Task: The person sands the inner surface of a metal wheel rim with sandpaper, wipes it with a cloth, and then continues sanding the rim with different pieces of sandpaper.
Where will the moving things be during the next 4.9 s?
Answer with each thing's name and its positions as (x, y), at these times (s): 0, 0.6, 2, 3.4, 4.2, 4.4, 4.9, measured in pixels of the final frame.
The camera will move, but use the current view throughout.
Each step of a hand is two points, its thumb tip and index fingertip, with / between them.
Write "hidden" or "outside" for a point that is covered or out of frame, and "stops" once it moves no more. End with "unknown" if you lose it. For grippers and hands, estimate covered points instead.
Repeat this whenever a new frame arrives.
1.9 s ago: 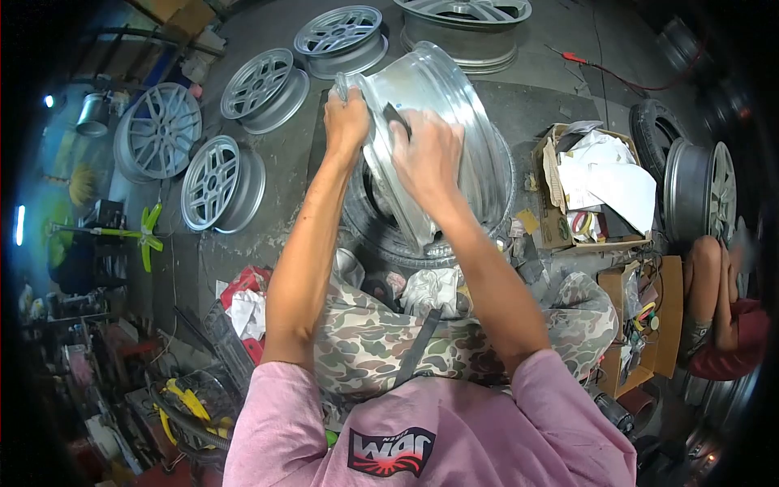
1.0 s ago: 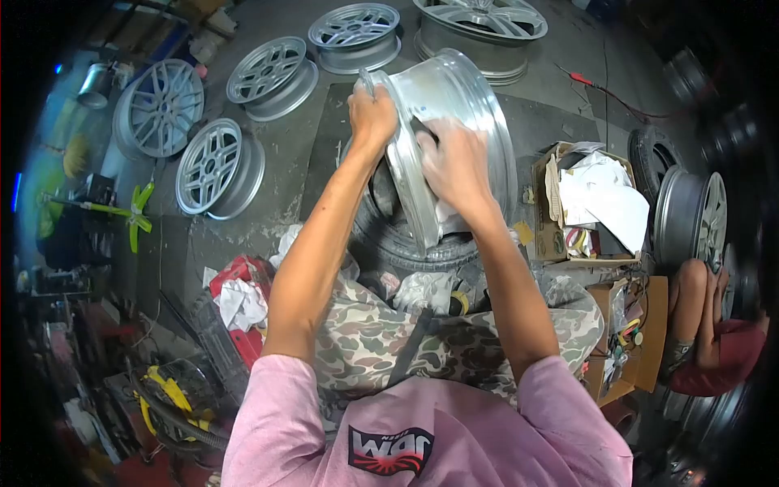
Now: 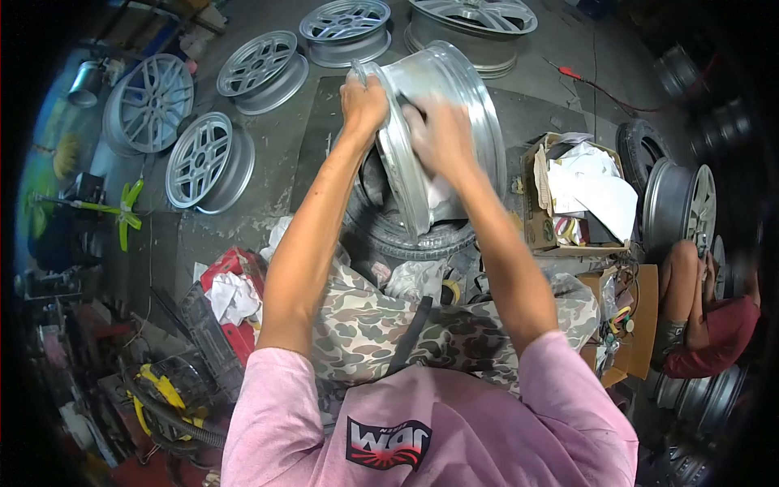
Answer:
folded dark sandpaper: (413, 113) (440, 202) (437, 205) (441, 145) (425, 114) (428, 130) (425, 134)
right hand: (408, 115)/(407, 105) (432, 209)/(434, 190) (440, 216)/(433, 197) (436, 165)/(436, 139) (425, 144)/(424, 116) (428, 153)/(426, 126) (425, 155)/(426, 127)

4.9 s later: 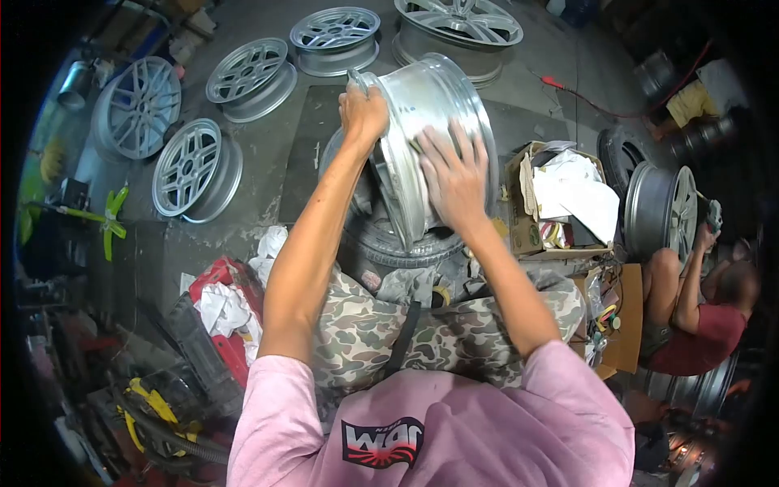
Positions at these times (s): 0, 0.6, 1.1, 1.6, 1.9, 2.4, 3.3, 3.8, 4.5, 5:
folded dark sandpaper: (420, 144) (460, 153) (493, 162) (463, 166) (450, 143) (429, 116) (424, 108) (424, 119) (412, 100) (446, 139)
left hand: (375, 86)/(356, 81) (374, 84)/(357, 81) (421, 117)/(406, 97) (451, 153)/(432, 122) (430, 133)/(420, 113) (388, 102)/(364, 95) (388, 99)/(371, 102) stops
right hand: (420, 164)/(421, 137) (409, 126)/(409, 105) (509, 158)/(482, 162) (458, 181)/(456, 158) (446, 159)/(444, 137) (436, 135)/(428, 112) (435, 132)/(421, 109) (431, 134)/(420, 114) (415, 117)/(406, 103) (440, 156)/(437, 135)

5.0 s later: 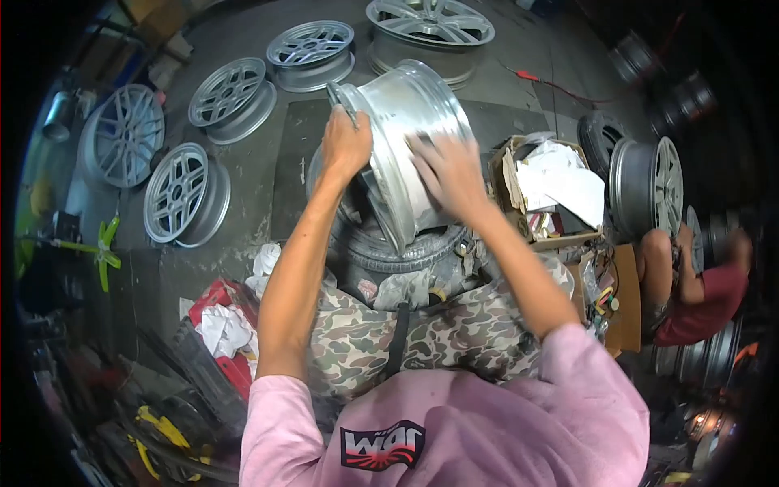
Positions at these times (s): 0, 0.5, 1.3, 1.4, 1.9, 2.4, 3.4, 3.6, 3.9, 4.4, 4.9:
folded dark sandpaper: (421, 144) (441, 187) (456, 180) (452, 183) (434, 169) (412, 124) (419, 129) (429, 160) (408, 113) (422, 143) (440, 204)
left hand: (362, 110)/(346, 114) (364, 111)/(345, 110) (430, 185)/(438, 159) (426, 185)/(434, 158) (371, 112)/(347, 107) (367, 116)/(345, 111) (369, 113)/(349, 109) (366, 115)/(345, 109) stops
right hand: (417, 161)/(412, 140) (444, 202)/(440, 180) (451, 198)/(458, 172) (449, 202)/(452, 176) (441, 191)/(433, 162) (426, 153)/(412, 119) (430, 151)/(417, 122) (439, 180)/(429, 153) (419, 135)/(407, 104) (433, 167)/(424, 138) (449, 228)/(443, 200)

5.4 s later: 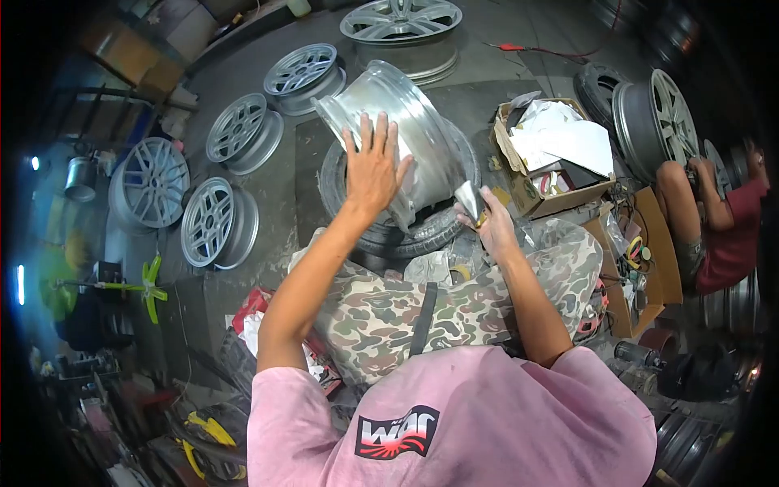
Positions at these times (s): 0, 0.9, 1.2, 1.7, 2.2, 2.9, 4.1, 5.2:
folded dark sandpaper: (471, 203) (403, 129) (400, 120) (424, 144) (394, 113) (455, 203) (389, 128) (391, 134)
left hand: (409, 157)/(394, 124) (327, 100)/(317, 111) (326, 102)/(320, 110) stops
right hand: (478, 195)/(466, 189) (390, 130)/(411, 131) (389, 125)/(413, 126) (406, 142)/(426, 146) (380, 112)/(402, 115) (444, 196)/(462, 198) (407, 148)/(388, 121) (412, 153)/(392, 128)

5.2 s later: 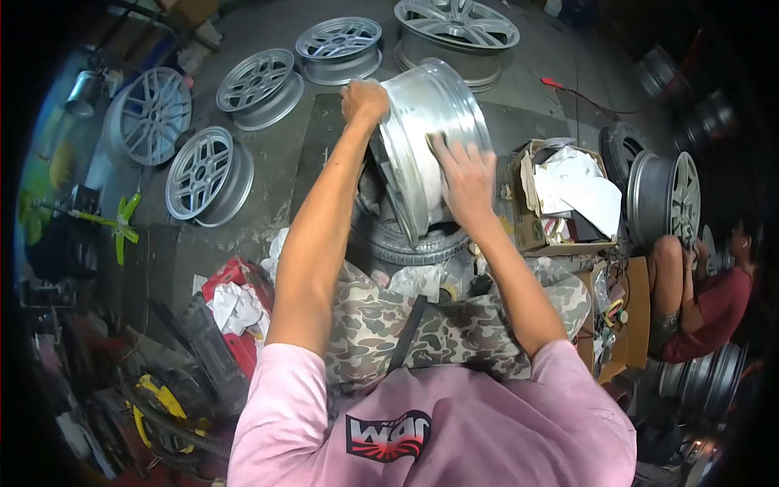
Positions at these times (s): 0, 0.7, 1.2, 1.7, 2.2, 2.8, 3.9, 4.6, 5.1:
folded dark sandpaper: (436, 142) (444, 166) (452, 203) (435, 141) (478, 242) (507, 225) (514, 244) (456, 185) (427, 137)
left hand: (375, 86)/(363, 88) (370, 88)/(357, 89) (368, 84)/(357, 88) (369, 85)/(356, 87) (371, 74)/(353, 68) (457, 240)/(464, 222) (413, 165)/(416, 156) (368, 118)/(355, 115) (420, 230)/(391, 214)
right hand: (451, 169)/(440, 138) (456, 188)/(445, 158) (457, 218)/(453, 189) (443, 168)/(438, 139) (470, 260)/(470, 243) (519, 227)/(506, 220) (513, 242)/(517, 229) (450, 204)/(456, 186) (430, 159)/(428, 130)

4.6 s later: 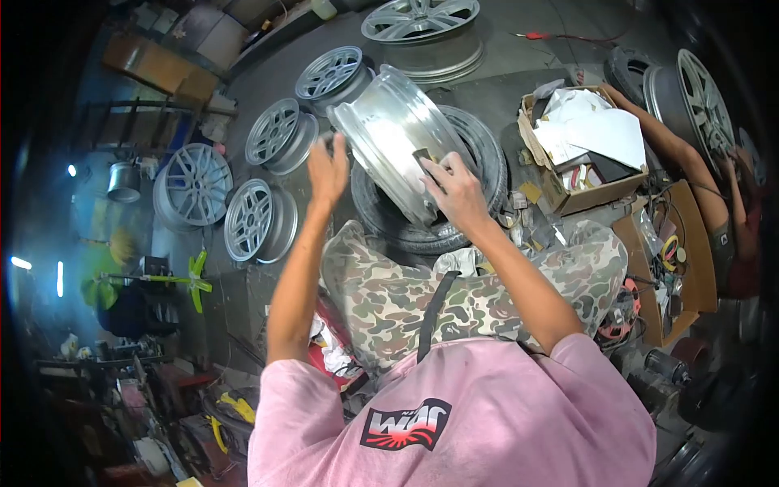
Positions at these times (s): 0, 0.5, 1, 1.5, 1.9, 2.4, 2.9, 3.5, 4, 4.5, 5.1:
silver alloy wheel rim: (400, 145) (411, 142) (419, 140) (423, 139) (429, 139) (421, 138) (416, 137) (396, 133) stops
folded dark sandpaper: (425, 162) (392, 132) (423, 158) (402, 152) (428, 172) (396, 137) (413, 149) (404, 123) (417, 175) (435, 177) (440, 182)
left hand: (341, 137)/(335, 138) (425, 214)/(402, 207) (436, 216)/(410, 203) (443, 226)/(431, 214) (447, 227)/(436, 215) (442, 225)/(438, 213) (444, 223)/(432, 209) (422, 240)/(410, 232) (402, 181)/(403, 180) (394, 174)/(400, 180) (413, 179)/(403, 164)
right hand: (425, 180)/(425, 163) (403, 149)/(389, 126) (441, 180)/(418, 154) (420, 168)/(400, 147) (432, 176)/(433, 173) (389, 144)/(400, 138) (413, 162)/(422, 159) (417, 133)/(407, 119) (420, 171)/(425, 157) (433, 177)/(436, 177) (431, 177)/(430, 182)

